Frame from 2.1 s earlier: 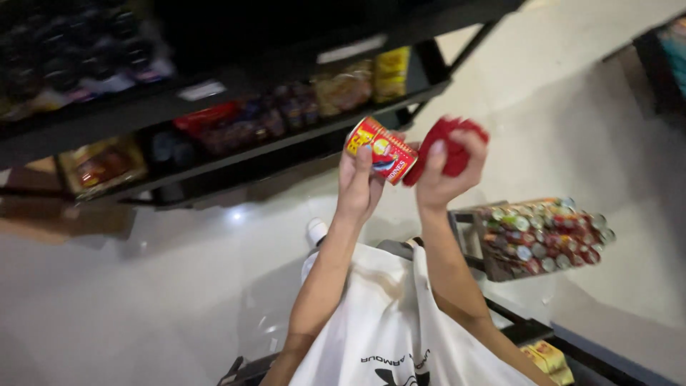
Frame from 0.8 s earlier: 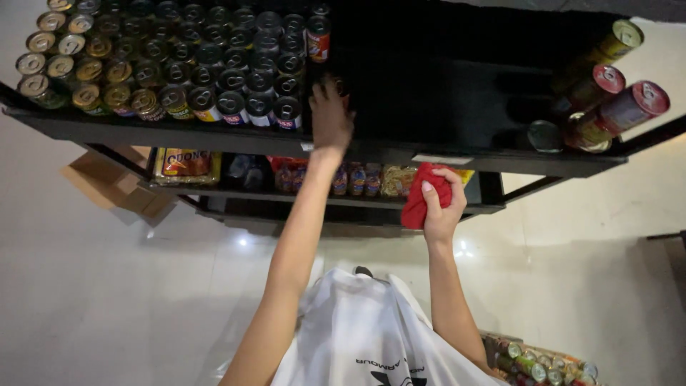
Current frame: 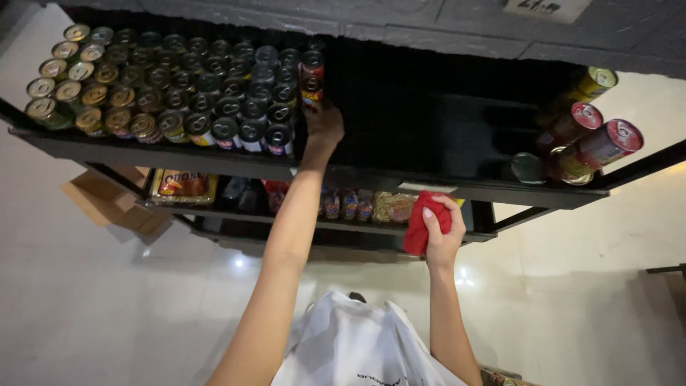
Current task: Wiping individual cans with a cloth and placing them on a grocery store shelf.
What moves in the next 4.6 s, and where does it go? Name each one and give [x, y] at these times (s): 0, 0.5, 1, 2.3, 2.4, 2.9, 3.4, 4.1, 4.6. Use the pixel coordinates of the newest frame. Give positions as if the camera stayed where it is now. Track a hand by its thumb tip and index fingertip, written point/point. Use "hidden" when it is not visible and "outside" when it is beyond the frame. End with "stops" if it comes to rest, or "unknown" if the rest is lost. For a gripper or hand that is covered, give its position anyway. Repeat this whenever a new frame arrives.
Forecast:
red cloth: [427, 222] [425, 229] [427, 261] outside outside outside outside [652, 385] [493, 371]
red Mega sardines can: hidden hidden hidden hidden hidden outside outside [636, 371] [475, 344]
left hand: [336, 121]/[330, 112] [338, 120]/[333, 108] [419, 270]/[425, 243] outside outside outside outside [608, 344]/[600, 336] [454, 318]/[463, 308]
right hand: [427, 211]/[435, 202] [427, 217]/[434, 209] [411, 346]/[439, 325] outside outside outside outside [638, 378]/[665, 374] [482, 356]/[502, 349]

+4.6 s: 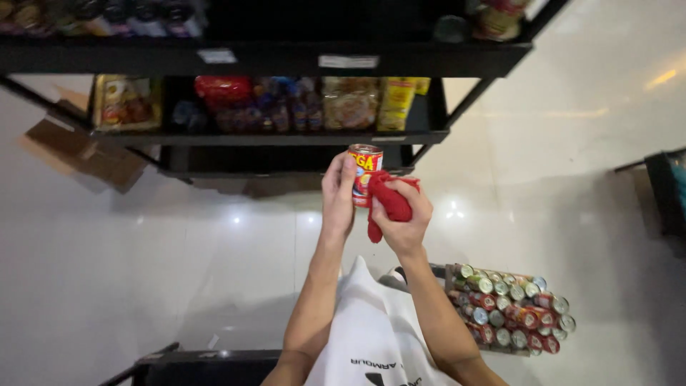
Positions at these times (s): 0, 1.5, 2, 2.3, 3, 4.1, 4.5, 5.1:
red cloth: [388, 203] [304, 54] [313, 85] [314, 90] [330, 130] [571, 350] [565, 385] [572, 370]
red Mega sardines can: [363, 173] outside outside outside outside stops
red Mega sardines can: [524, 317] [524, 317] [524, 317] [524, 317] [524, 317] [524, 317] [516, 318] [498, 307]
left hand: [351, 159]/[366, 155] [246, 6]/outside [270, 40]/[268, 35] [266, 28]/[266, 30] [286, 44]/[284, 25] [525, 295]/[536, 283] [527, 331]/[544, 306] [519, 315]/[524, 306]
right hand: [380, 193]/[394, 180] [300, 38]/[311, 26] [310, 68]/[321, 55] [310, 74]/[322, 61] [326, 115]/[340, 103] [581, 344]/[587, 350] [577, 383]/outside [581, 365]/[588, 371]

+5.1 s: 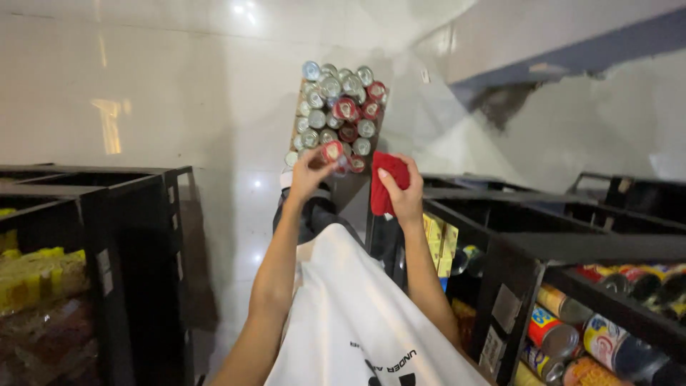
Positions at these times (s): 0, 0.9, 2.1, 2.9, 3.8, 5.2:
red cloth: [387, 181] [170, 334] outside outside outside outside
red Mega sardines can: [330, 155] [151, 382] outside outside outside outside
left hand: [336, 164]/[327, 147] [149, 348]/[172, 310] outside outside outside outside
right hand: [383, 171]/[392, 157] [180, 340]/[148, 344] outside outside outside outside

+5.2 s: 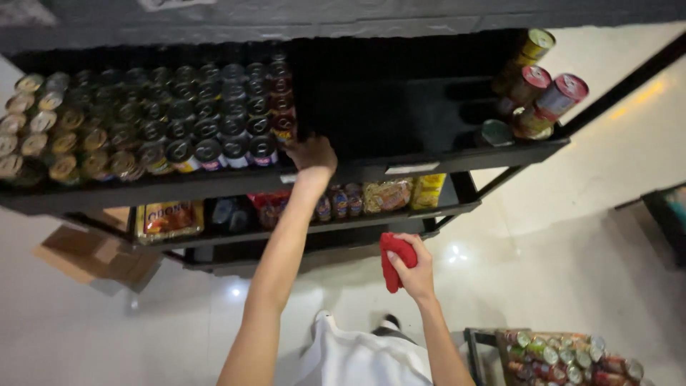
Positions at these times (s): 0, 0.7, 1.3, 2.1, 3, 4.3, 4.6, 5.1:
red cloth: [397, 258] [574, 334] outside outside outside [375, 271] [364, 237] [369, 202]
red Mega sardines can: [612, 382] [612, 382] [612, 382] [625, 382] [626, 317] [344, 269] [345, 251] [335, 236]
left hand: [327, 149]/[320, 138] [545, 307]/[540, 286] outside/[635, 377] outside/[634, 370] [629, 294]/[633, 304] [320, 268]/[329, 251] [367, 257]/[341, 232] [350, 234]/[325, 221]
right hand: [391, 254]/[397, 241] [570, 327]/[584, 318] outside outside [682, 303]/outside [365, 277]/[362, 262] [361, 246]/[345, 230] [360, 207]/[357, 191]

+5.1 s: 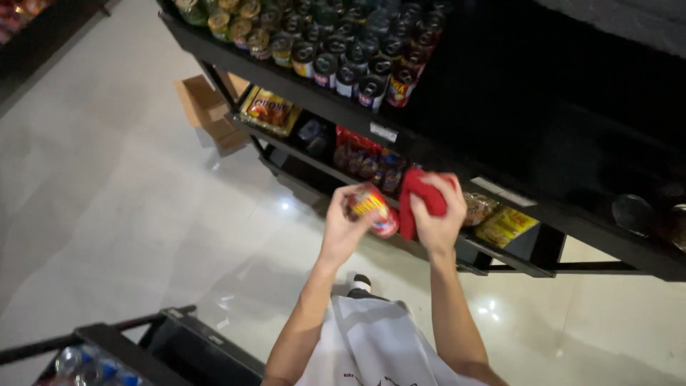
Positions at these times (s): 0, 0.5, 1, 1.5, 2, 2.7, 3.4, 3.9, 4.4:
red cloth: [422, 199] [461, 201] [451, 199] [445, 196] [431, 209] [485, 355] outside outside outside
red Mega sardines can: [372, 210] [391, 177] [407, 100] [399, 105] stops
left hand: [386, 217]/[372, 191] [380, 164]/[389, 150] [414, 112]/[413, 80] [403, 118]/[409, 95] [442, 130]/[425, 137] [487, 301]/[497, 288] outside outside outside
right hand: [411, 199]/[419, 182] [462, 194]/[480, 190] [451, 189]/[468, 182] [444, 185]/[460, 177] [429, 200]/[446, 192] [490, 346]/[510, 351] outside outside outside

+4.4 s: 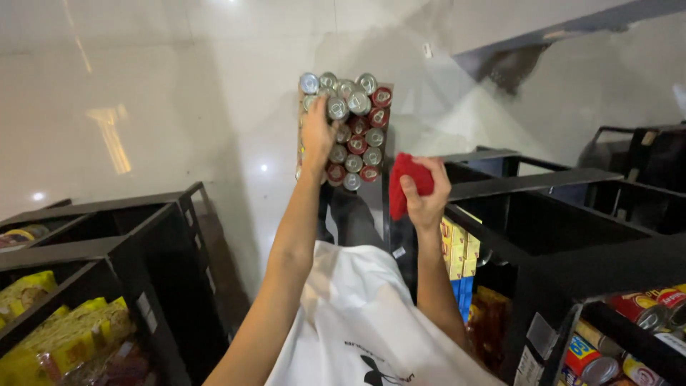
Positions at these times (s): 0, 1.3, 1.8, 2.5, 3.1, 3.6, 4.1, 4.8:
red cloth: [408, 182] outside outside outside outside outside outside outside
orange-red can with silver lid: [337, 109] outside outside outside outside outside outside outside
left hand: [343, 128]/[320, 95] outside outside outside outside outside outside outside
right hand: [405, 174]/[415, 161] outside outside outside outside outside outside outside

